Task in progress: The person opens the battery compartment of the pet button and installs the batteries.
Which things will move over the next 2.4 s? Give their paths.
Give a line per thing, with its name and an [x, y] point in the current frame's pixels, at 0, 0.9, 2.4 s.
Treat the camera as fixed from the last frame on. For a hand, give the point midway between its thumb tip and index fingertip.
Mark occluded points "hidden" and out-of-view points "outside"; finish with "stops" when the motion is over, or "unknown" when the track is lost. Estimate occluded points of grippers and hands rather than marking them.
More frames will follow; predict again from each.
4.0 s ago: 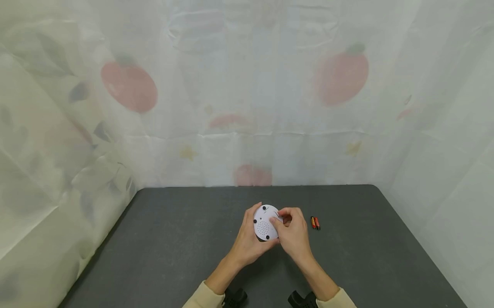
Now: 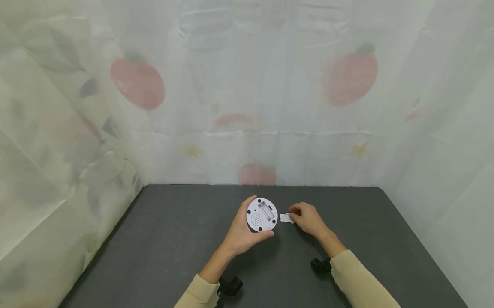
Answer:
right hand: [284, 214] [299, 216] [316, 226]

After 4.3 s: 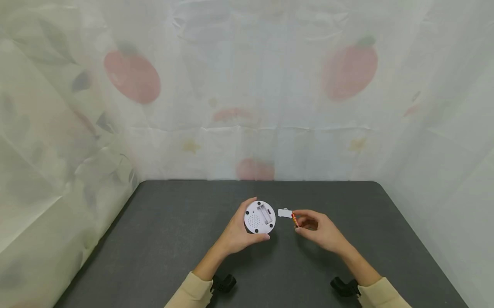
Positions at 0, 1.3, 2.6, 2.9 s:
red and black battery: [295, 221] [276, 218] [269, 217] [267, 216]
right hand: [289, 223] [269, 221] [266, 220] [265, 218]

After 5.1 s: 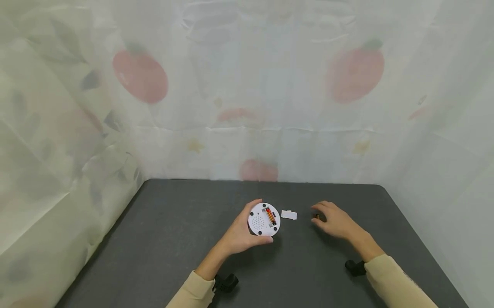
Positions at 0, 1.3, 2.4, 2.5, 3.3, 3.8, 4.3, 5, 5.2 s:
red and black battery: hidden [313, 220] [294, 217] [293, 215] [277, 210] [270, 216] [270, 220] stops
right hand: [307, 215] [306, 221] [287, 215] [287, 214] [270, 210] [263, 217] [262, 215] stops

